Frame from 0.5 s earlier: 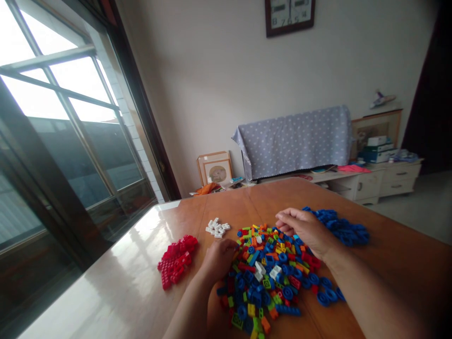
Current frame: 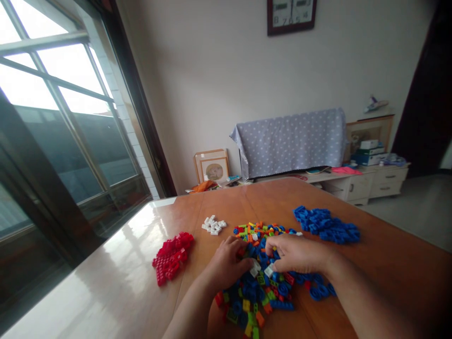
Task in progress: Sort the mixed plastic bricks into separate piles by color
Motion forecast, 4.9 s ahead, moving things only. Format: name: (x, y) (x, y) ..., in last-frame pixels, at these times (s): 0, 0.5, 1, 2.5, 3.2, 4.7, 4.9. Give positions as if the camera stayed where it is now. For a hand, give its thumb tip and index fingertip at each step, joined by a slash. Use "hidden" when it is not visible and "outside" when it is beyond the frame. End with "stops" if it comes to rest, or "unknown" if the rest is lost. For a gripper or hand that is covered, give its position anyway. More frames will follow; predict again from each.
white rectangular brick: (270, 270) (265, 267) (255, 257) (268, 258) (268, 258) (237, 240) (217, 240)
left hand: (251, 261)/(252, 249) (250, 256)/(247, 254) (248, 252)/(246, 254) (247, 265)/(254, 250) (245, 261)/(255, 251) (236, 246)/(237, 243) (218, 242)/(216, 238)
right hand: (276, 269)/(270, 258) (271, 244)/(272, 247) (263, 257)/(263, 256) (270, 237)/(270, 240) (277, 239)/(274, 242) (256, 243)/(255, 240) (258, 237)/(258, 239)

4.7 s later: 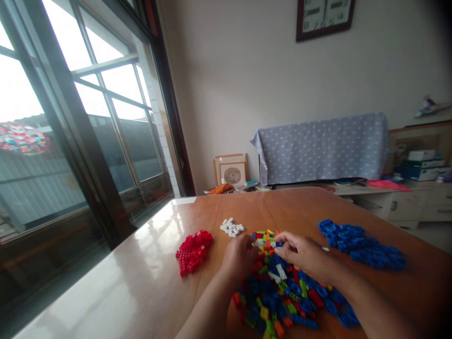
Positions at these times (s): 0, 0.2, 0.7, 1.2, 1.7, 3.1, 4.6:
white rectangular brick: (257, 244) (235, 241) (234, 237) (233, 231) hidden hidden hidden
narrow white brick: (281, 271) (281, 271) (281, 271) (281, 271) (281, 271) (233, 240) (232, 231)
left hand: (255, 250)/(256, 247) (237, 243)/(234, 240) (234, 246)/(238, 244) (239, 244)/(240, 237) (253, 251)/(257, 251) (227, 243)/(230, 242) (247, 248)/(252, 248)
right hand: (277, 249)/(275, 247) (279, 244)/(278, 246) (281, 243)/(281, 245) (283, 241)/(281, 242) (290, 276)/(282, 268) (278, 249)/(274, 247) (280, 275)/(282, 275)

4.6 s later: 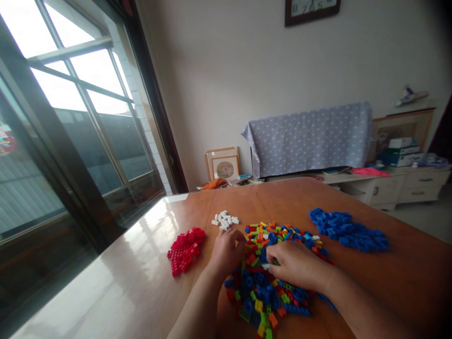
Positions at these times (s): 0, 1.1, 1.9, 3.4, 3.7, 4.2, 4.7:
long white brick: (267, 266) (230, 239) (224, 230) stops
left hand: (240, 244)/(245, 243) (225, 236)/(223, 239) (233, 241)/(236, 233) (264, 265)/(268, 255) (263, 262)/(266, 255) (256, 248)/(256, 249) (258, 245)/(253, 248)
right hand: (273, 267)/(275, 267) (270, 244)/(266, 243) (279, 233)/(274, 228) (286, 253)/(286, 250) (278, 250)/(278, 252) (280, 238)/(276, 242) (274, 248)/(270, 247)

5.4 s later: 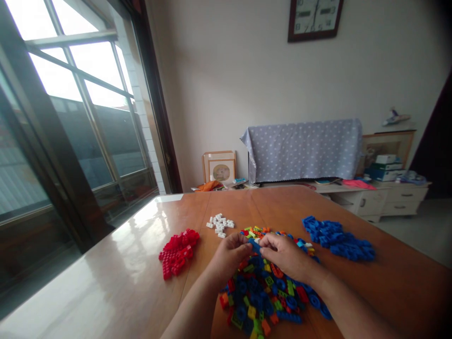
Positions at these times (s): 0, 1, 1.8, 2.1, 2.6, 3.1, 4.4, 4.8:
light blue flat brick: hidden (275, 224) (250, 217) (248, 220) stops
left hand: (258, 246)/(252, 249) (230, 228)/(229, 234) (223, 227)/(222, 233) (223, 227)/(221, 233) (222, 229)/(222, 233) (227, 232)/(225, 235) (227, 234)/(226, 236) (230, 240)/(231, 238)
right hand: (262, 251)/(262, 254) (278, 228)/(279, 223) (252, 219)/(254, 218) (249, 221)/(251, 218) (251, 222)/(253, 221) (245, 231)/(246, 233) (243, 236)/(236, 238) (262, 226)/(257, 228)

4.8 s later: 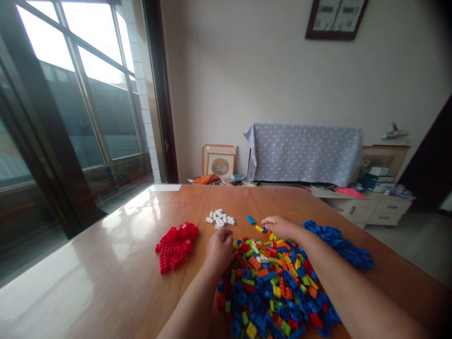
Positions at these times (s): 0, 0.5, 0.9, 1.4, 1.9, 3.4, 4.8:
left hand: (233, 237)/(234, 235) (233, 243)/(237, 236) (214, 233)/(212, 226) (209, 231)/(207, 224) (206, 230)/(203, 224) (245, 240)/(241, 237) (257, 252)/(256, 244)
right hand: (265, 226)/(259, 227) (266, 229)/(260, 230) (263, 238)/(257, 239) (248, 232)/(246, 233) (217, 230)/(212, 227) (340, 230)/(334, 230) (299, 242)/(292, 242)

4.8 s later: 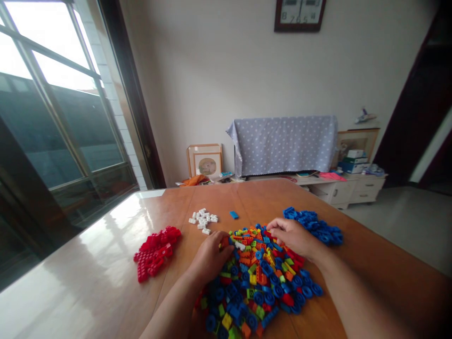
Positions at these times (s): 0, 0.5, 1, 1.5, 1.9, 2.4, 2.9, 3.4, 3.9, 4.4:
light blue brick: hidden hidden hidden hidden (247, 232) (241, 237) (236, 236) (243, 213) (241, 216) (240, 217)
left hand: (233, 247)/(233, 239) (228, 241)/(229, 234) (227, 253)/(233, 242) (234, 256)/(234, 253) (240, 241)/(239, 247) (242, 240)/(240, 245) (238, 241)/(238, 248) (210, 225)/(211, 229) (209, 225)/(209, 231) (209, 225)/(209, 232)
right hand: (273, 231)/(268, 232) (280, 246)/(286, 248) (283, 247)/(286, 249) (268, 246)/(271, 248) (254, 235)/(250, 229) (242, 243)/(242, 242) (235, 241)/(239, 242) (240, 212)/(244, 215) (236, 212)/(238, 212) (238, 212)/(239, 211)

